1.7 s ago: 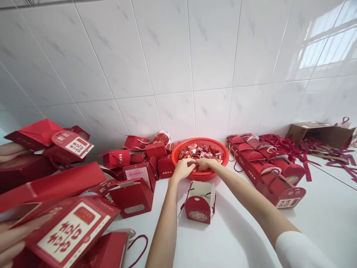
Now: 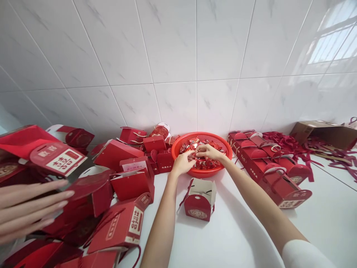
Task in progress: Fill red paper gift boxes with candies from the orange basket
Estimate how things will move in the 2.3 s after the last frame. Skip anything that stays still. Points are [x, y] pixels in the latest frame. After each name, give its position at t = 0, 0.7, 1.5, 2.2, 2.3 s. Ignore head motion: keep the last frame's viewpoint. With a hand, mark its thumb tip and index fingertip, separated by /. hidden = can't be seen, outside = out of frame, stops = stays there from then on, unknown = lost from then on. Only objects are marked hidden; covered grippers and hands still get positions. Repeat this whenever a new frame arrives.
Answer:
left hand: [194, 160]/[196, 152] [195, 154]/[195, 146] [191, 154]/[191, 142] [191, 154]/[194, 146] [195, 153]/[196, 145]
right hand: [195, 155]/[196, 156] [197, 146]/[197, 148] [199, 168]/[199, 166] [200, 143]/[205, 145] [201, 142]/[208, 144]

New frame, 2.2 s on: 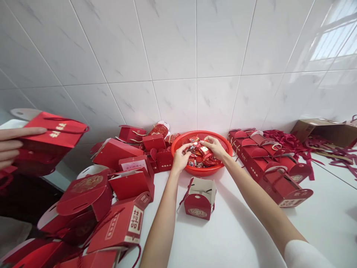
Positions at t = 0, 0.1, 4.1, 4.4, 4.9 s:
handful of wrapped candies: [189, 150] [191, 151] [197, 152] [192, 152] [193, 153]
left hand: [190, 153]/[194, 144] [194, 152]/[196, 144] [202, 160]/[205, 147] [199, 161]/[201, 146] [200, 161]/[203, 152]

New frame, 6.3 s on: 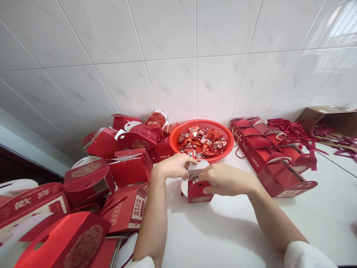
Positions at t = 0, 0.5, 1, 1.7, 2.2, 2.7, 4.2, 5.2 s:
red gift box with gold emblem: [199, 186] [203, 187] [211, 190] [211, 190] [212, 191] [217, 188] [232, 188] outside
handful of wrapped candies: [201, 180] [203, 196] [203, 196] hidden hidden hidden hidden hidden
left hand: [187, 177]/[200, 169] [202, 178]/[201, 171] [205, 185]/[209, 169] [209, 179]/[207, 184] [207, 184]/[209, 180] [211, 186]/[217, 176] [229, 167]/[232, 149] [203, 150]/[203, 146]

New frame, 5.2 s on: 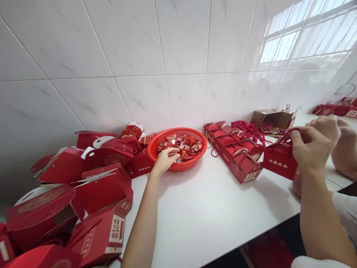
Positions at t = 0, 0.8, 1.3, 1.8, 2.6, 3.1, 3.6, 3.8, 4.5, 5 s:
red gift box with gold emblem: [281, 159] [272, 147] [252, 157] [261, 162] stops
red gift box with white interior: [110, 152] [110, 152] [110, 152] [110, 152] [142, 153] [182, 184] [169, 199] [178, 188] [185, 189] [186, 189]
left hand: [181, 155]/[181, 151] [181, 156]/[181, 152] [180, 157]/[182, 154] [139, 145]/[134, 136] [132, 143]/[134, 144] [173, 171]/[177, 167] [170, 180]/[175, 174] [170, 180]/[172, 174] [178, 188]/[175, 175] [176, 193]/[173, 188]
right hand: [294, 130]/[290, 129] [279, 136]/[280, 136] [261, 148]/[267, 148] unknown

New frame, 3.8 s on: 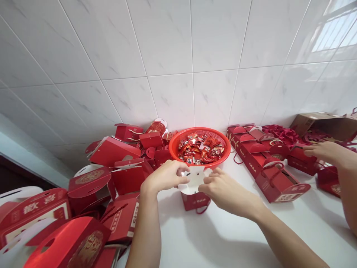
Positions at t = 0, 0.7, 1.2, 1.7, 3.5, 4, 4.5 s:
red gift box with white interior: [195, 190] [202, 192] [204, 192] [209, 198] hidden [206, 193] [206, 193]
left hand: [189, 181]/[191, 174] [196, 190]/[193, 175] [193, 195]/[190, 189] [192, 186]/[191, 184] [194, 178]/[199, 176] unknown
right hand: [212, 190]/[209, 198] [217, 207]/[209, 190] [203, 206]/[205, 180] [214, 179]/[215, 179] [220, 163]/[218, 154] [217, 168]/[216, 161] [217, 155]/[214, 155]

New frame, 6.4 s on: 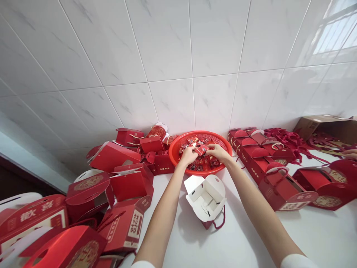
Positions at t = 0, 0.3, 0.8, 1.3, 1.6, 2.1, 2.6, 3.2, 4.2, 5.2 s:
small bunch of wrapped candies: [200, 150] [193, 147] [194, 148] [194, 148] [196, 149] [195, 148] [193, 147] [189, 150] [189, 151] [199, 157]
left hand: [198, 155]/[201, 151] [194, 148]/[195, 142] [197, 147]/[196, 141] [200, 148]/[200, 143] [202, 149]/[202, 144] [201, 147]/[200, 146] [197, 143]/[196, 144] [192, 146]/[191, 146] [190, 145]/[191, 145] [204, 150]/[204, 153]
right hand: [205, 154]/[203, 152] [207, 152]/[205, 146] [207, 149]/[207, 140] [204, 149]/[203, 143] [203, 149]/[201, 146] [204, 149]/[203, 144] [206, 150]/[205, 149] [205, 152]/[202, 152] [205, 148]/[203, 152] [209, 159]/[214, 163]

